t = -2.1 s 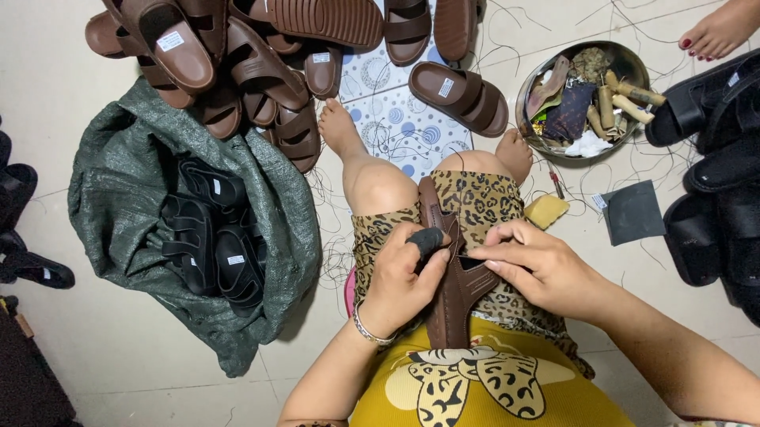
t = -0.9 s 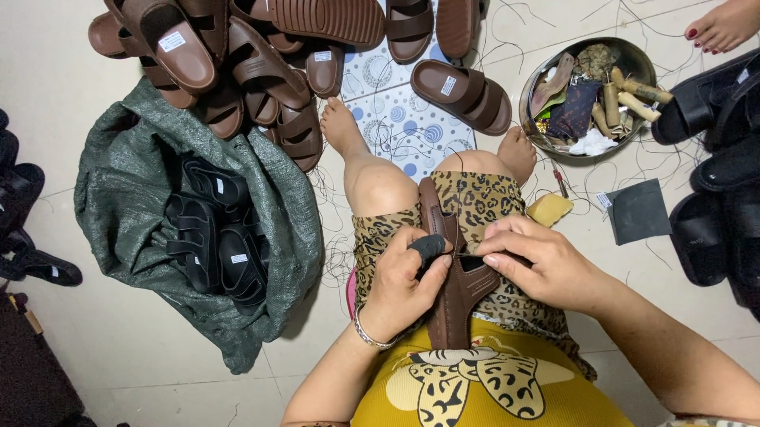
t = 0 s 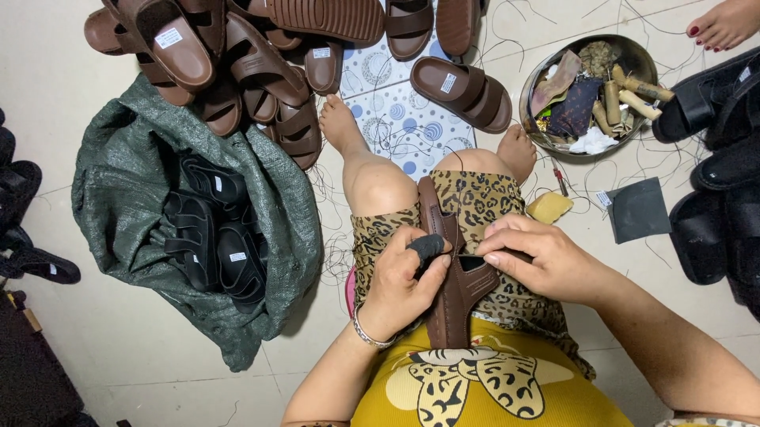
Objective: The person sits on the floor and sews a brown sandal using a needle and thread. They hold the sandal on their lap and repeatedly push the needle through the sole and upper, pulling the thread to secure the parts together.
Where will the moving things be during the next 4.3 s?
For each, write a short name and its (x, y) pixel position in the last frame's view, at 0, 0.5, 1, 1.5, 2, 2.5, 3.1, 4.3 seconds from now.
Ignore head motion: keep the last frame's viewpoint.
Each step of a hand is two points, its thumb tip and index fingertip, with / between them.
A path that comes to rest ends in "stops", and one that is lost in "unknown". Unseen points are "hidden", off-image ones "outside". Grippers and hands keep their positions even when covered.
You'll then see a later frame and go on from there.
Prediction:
brown sandal: (450, 275) (450, 276) (449, 276) (442, 271) (441, 262) (438, 253) (435, 268) (439, 266)
sewing awl with handle: (481, 256) (481, 256) (526, 273) (497, 264) (520, 282) (501, 240) (478, 252) (453, 256)
left hand: (444, 254)/(448, 245) (444, 255)/(448, 245) (428, 258)/(429, 240) (406, 282)/(431, 275) (398, 219)/(403, 217) (323, 138)/(338, 141) (425, 287)/(411, 209) (415, 270)/(416, 255)
right hand: (491, 254)/(477, 255) (490, 251)/(475, 252) (557, 257)/(524, 257) (493, 281)/(479, 243) (487, 288)/(483, 289) (474, 245)/(473, 261) (491, 273)/(450, 253) (485, 260)/(451, 242)

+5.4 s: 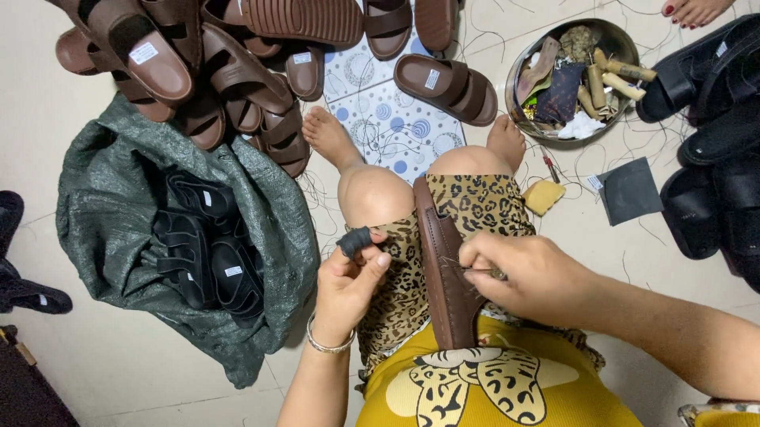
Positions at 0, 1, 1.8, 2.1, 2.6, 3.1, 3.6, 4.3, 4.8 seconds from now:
sewing awl with handle: (489, 273) (478, 255) (569, 193) (482, 242) (482, 243) (445, 243) (453, 243) (504, 278) (502, 261)
thin sewing thread: (449, 261) (446, 255) hidden hidden hidden hidden (429, 247) (407, 247) (409, 248)
left hand: (384, 255)/(379, 236) (426, 305)/(434, 269) (317, 249)/(313, 231) (433, 284)/(417, 210) (436, 283)/(418, 208) (440, 281)/(411, 211) (426, 264)/(423, 246) (349, 242)/(343, 228) (358, 240)/(355, 224)
right hand: (474, 271)/(474, 273) (482, 271)/(471, 248) (540, 197)/(543, 156) (500, 266)/(457, 244) (512, 258)/(475, 249) (447, 251)/(443, 237) (459, 254)/(449, 230) (496, 286)/(502, 287) (472, 281)/(468, 289)

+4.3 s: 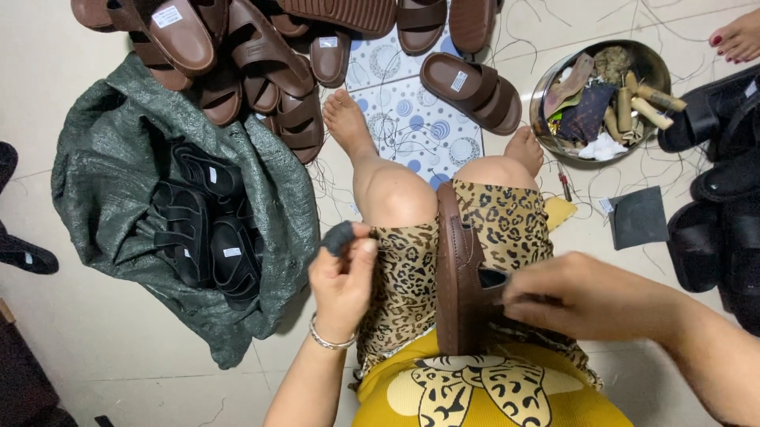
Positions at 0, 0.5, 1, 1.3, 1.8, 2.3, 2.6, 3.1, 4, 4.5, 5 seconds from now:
brown sandal: (461, 275) (461, 275) (461, 275) (461, 275) (471, 284) (463, 267) (463, 267) (463, 267) (462, 263) (450, 288) (450, 276)
sewing awl with handle: (522, 299) (526, 283) (519, 220) (548, 242) (504, 264) (510, 262) (514, 261) hidden hidden hidden (508, 284)
thin sewing thread: (427, 256) (430, 258) (434, 259) (438, 258) (481, 255) hidden hidden hidden hidden hidden hidden
left hand: (369, 244)/(363, 229) (377, 244)/(376, 226) (396, 256)/(400, 244) (379, 250)/(377, 232) (476, 258)/(444, 258) (436, 265)/(437, 257) (429, 277)/(452, 278) (362, 100)/(385, 98) (472, 328)/(444, 267) (432, 314)/(421, 281) (454, 304)/(437, 232)
right hand: (515, 306)/(518, 308) (493, 299)/(488, 307) (508, 223)/(468, 219) (514, 247)/(502, 220) (516, 268)/(493, 242) (759, 214)/(721, 226) (507, 268)/(488, 225) (498, 258)/(484, 281) (482, 292)/(478, 277) (558, 286)/(551, 241) (516, 301)/(475, 279)

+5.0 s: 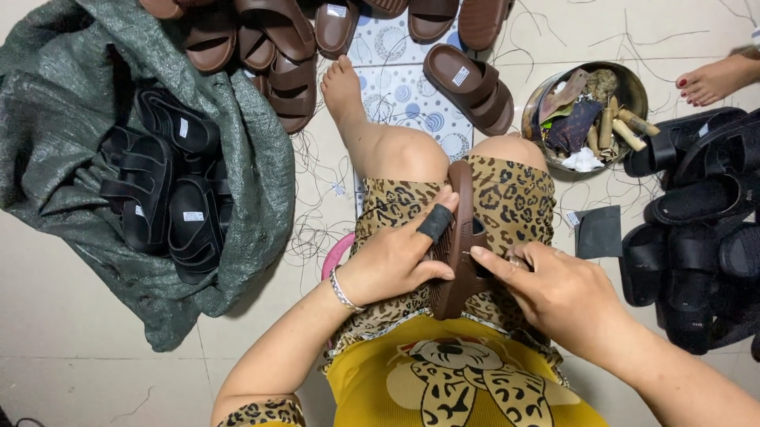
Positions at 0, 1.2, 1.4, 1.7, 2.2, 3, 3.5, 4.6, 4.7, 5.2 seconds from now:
brown sandal: (458, 243) (462, 230) (462, 230) (462, 230) (462, 230) (462, 230) (462, 230) (449, 223) (454, 220) (458, 216)
sewing awl with handle: (511, 260) (598, 266) (522, 265) (528, 257) (530, 264) (488, 257) (586, 200) (461, 224) (471, 230) (540, 231)
thin sewing thread: hidden (503, 256) (492, 256) (500, 252) (488, 279) (473, 209) hidden hidden hidden (492, 231)
left hand: (455, 276)/(451, 196) (411, 223)/(407, 226) (395, 219)/(399, 205) (482, 251)/(464, 274) (468, 325)/(449, 317) (464, 157)/(449, 188) (330, 127)/(322, 131) (461, 251)/(456, 180) (443, 240)/(438, 213) (438, 225)/(436, 221)
right hand: (515, 279)/(479, 252) (579, 276)/(552, 233) (520, 270)/(515, 270) (510, 259)/(509, 255) (500, 269)/(498, 280) (499, 275)/(493, 254) (553, 203)/(554, 188) (472, 230)/(469, 216) (475, 238)/(468, 212) (560, 238)/(541, 220)

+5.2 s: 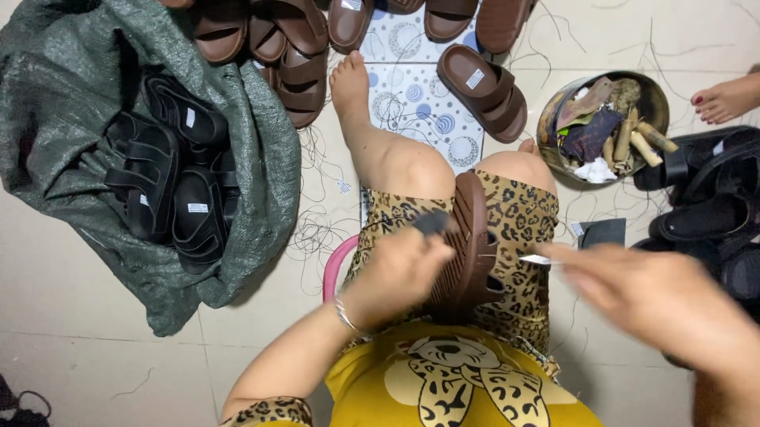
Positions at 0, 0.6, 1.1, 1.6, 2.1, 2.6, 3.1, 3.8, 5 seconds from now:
sewing awl with handle: (546, 260) (536, 271) hidden hidden hidden (499, 253) (517, 253) (546, 253) (531, 276)
thin sewing thread: (499, 256) (507, 258) (480, 258) hidden hidden hidden hidden (497, 246) hidden
left hand: (445, 247)/(442, 241) (488, 280)/(471, 297) (440, 266)/(435, 283) (387, 78)/(489, 126) (371, 179)/(365, 155) (458, 274)/(461, 189) (464, 268)/(464, 189) (437, 244)/(435, 247) (450, 261)/(451, 268)
right hand: (566, 269)/(548, 249) (523, 269)/(515, 277) (617, 180)/(621, 187) (506, 285)/(487, 286) (549, 262)/(539, 220) (514, 279)/(483, 249) (498, 246)/(492, 251) (570, 285)/(535, 244) (577, 213)/(575, 213)

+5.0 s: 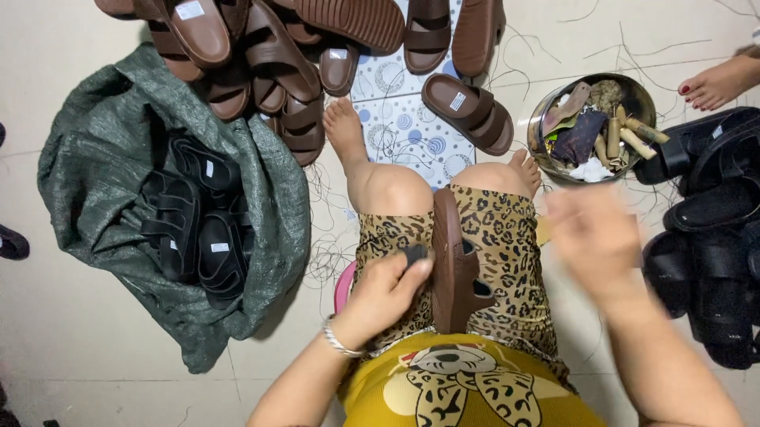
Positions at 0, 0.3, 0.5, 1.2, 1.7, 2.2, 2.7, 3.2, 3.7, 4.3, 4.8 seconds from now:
sewing awl with handle: (511, 277) (508, 283) (503, 279) (486, 265) (507, 260) (480, 255) (585, 254) (529, 271) (537, 272) (535, 257) hidden
thin sewing thread: hidden hidden hidden hidden hidden (438, 251) (452, 251) (487, 268) (480, 279) (475, 247) (455, 268)
left hand: (429, 268)/(434, 276) (443, 237)/(454, 243) (447, 148)/(446, 158) (443, 279)/(441, 212) (457, 274)/(445, 203) (424, 278)/(437, 269) (414, 248)/(402, 251) (481, 297)/(452, 303) (461, 295)/(457, 297) (428, 276)/(426, 282) (458, 300)/(446, 304)
right hand: (544, 213)/(541, 213) (486, 286)/(483, 250) (491, 289)/(481, 298) (504, 284)/(476, 258) (526, 279)/(482, 256) (484, 265)/(477, 234) (559, 277)/(537, 239) (502, 275)/(499, 269) (500, 276)/(497, 281) (499, 258)/(491, 249) (466, 272)/(454, 262)

